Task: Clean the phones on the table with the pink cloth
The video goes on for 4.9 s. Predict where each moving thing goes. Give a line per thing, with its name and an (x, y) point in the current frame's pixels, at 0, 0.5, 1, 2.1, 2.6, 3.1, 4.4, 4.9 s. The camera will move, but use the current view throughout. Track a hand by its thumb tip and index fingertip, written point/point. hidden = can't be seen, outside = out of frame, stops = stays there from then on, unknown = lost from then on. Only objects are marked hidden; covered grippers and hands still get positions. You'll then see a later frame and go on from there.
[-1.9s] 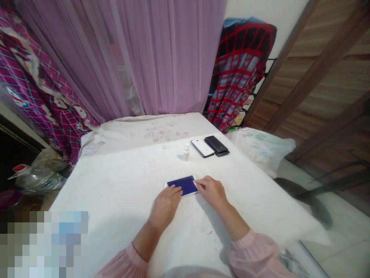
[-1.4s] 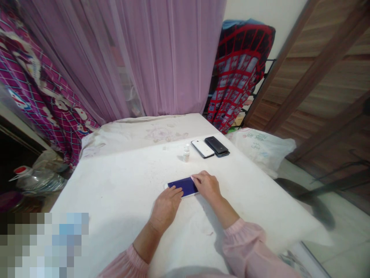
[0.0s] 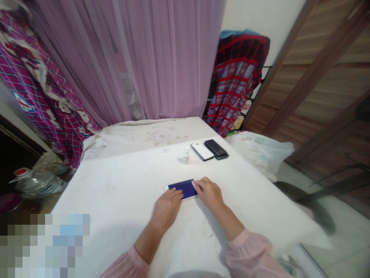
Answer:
pink cloth: (195, 185) (209, 192) (219, 191) (209, 191) (194, 188) (193, 189) (193, 181) (194, 185)
left hand: (180, 200)/(184, 195) (182, 200)/(175, 183) (181, 199)/(174, 182) (181, 200)/(175, 184) stops
right hand: (196, 184)/(193, 184) (207, 183)/(205, 180) (217, 183)/(213, 179) (207, 184)/(203, 181) (199, 190)/(192, 186) (197, 193)/(190, 190) (196, 182)/(190, 183) (199, 186)/(192, 186)

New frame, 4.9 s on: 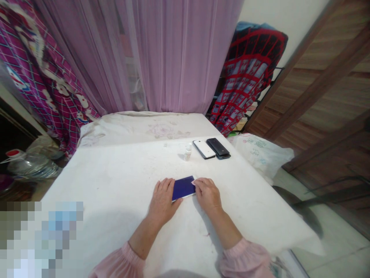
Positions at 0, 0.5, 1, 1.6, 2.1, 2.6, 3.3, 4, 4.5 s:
pink cloth: (194, 182) (191, 177) (192, 177) (192, 177) (194, 177) (194, 177) (188, 176) (184, 178) (179, 179)
right hand: (198, 184)/(191, 183) (193, 178)/(188, 178) (194, 177)/(190, 177) (194, 177)/(191, 177) (196, 177)/(192, 177) (196, 177)/(192, 177) (190, 176)/(186, 177) (187, 177)/(183, 178) (181, 178)/(178, 179)

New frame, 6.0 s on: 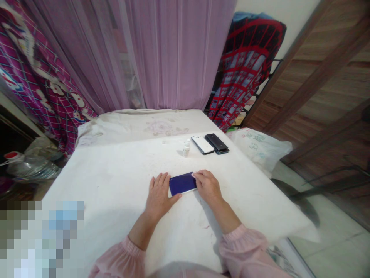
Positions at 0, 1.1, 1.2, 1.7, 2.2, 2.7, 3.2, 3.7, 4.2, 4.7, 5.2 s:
pink cloth: (194, 175) (196, 179) (194, 175) (196, 181) (192, 171) (198, 185) (189, 186) (199, 184) (186, 189) (186, 189) (195, 181)
right hand: (198, 177)/(191, 175) (199, 181)/(193, 179) (197, 176)/(191, 175) (200, 183)/(194, 181) (195, 172)/(189, 172) (203, 188)/(195, 185) (194, 191)/(185, 188) (205, 188)/(197, 184) (190, 193)/(181, 190) (191, 192)/(183, 189) (199, 184)/(192, 182)

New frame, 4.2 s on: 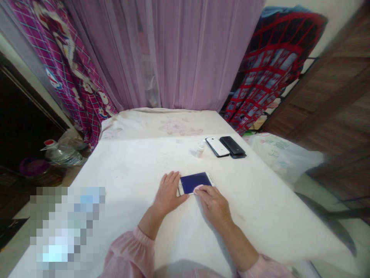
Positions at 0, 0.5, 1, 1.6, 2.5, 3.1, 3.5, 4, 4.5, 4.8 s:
pink cloth: (198, 189) (198, 189) (207, 183) (207, 178) (191, 177) (194, 176) (208, 172) (207, 174) (211, 183) (208, 174)
right hand: (202, 194)/(193, 190) (203, 193)/(195, 189) (212, 186)/(204, 183) (211, 180)/(204, 178) (195, 179)/(189, 178) (197, 177)/(192, 176) (213, 173)/(209, 171) (212, 176)/(205, 173) (215, 186)/(208, 183) (212, 175)/(205, 173)

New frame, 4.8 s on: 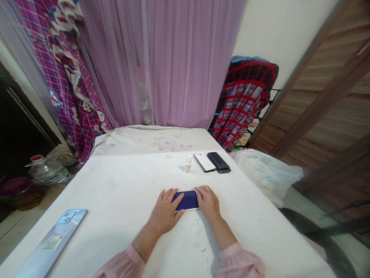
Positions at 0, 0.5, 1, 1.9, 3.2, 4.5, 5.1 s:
pink cloth: (196, 189) (197, 193) (201, 206) (195, 190) (196, 200) (196, 202) (192, 203)
right hand: (199, 191)/(193, 189) (201, 194)/(194, 192) (206, 209)/(198, 205) (199, 193)/(193, 189) (201, 203)/(193, 200) (201, 206)/(194, 202) (197, 206)/(189, 203)

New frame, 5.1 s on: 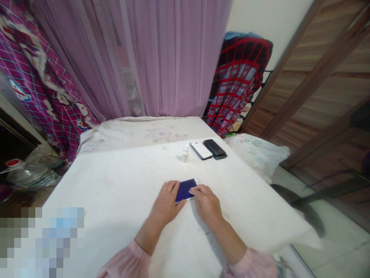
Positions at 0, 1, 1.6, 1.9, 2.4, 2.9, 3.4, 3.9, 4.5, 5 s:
pink cloth: (191, 191) (184, 180) (189, 195) (197, 194) (195, 193) (191, 182) (195, 190) (198, 192) (198, 185) (193, 177)
right hand: (197, 193)/(189, 191) (187, 182)/(182, 183) (192, 200)/(185, 197) (203, 199)/(194, 196) (200, 197)/(192, 195) (195, 183)/(188, 183) (201, 192)/(193, 191) (204, 194)/(196, 192) (203, 187)/(196, 185) (197, 177)/(191, 177)

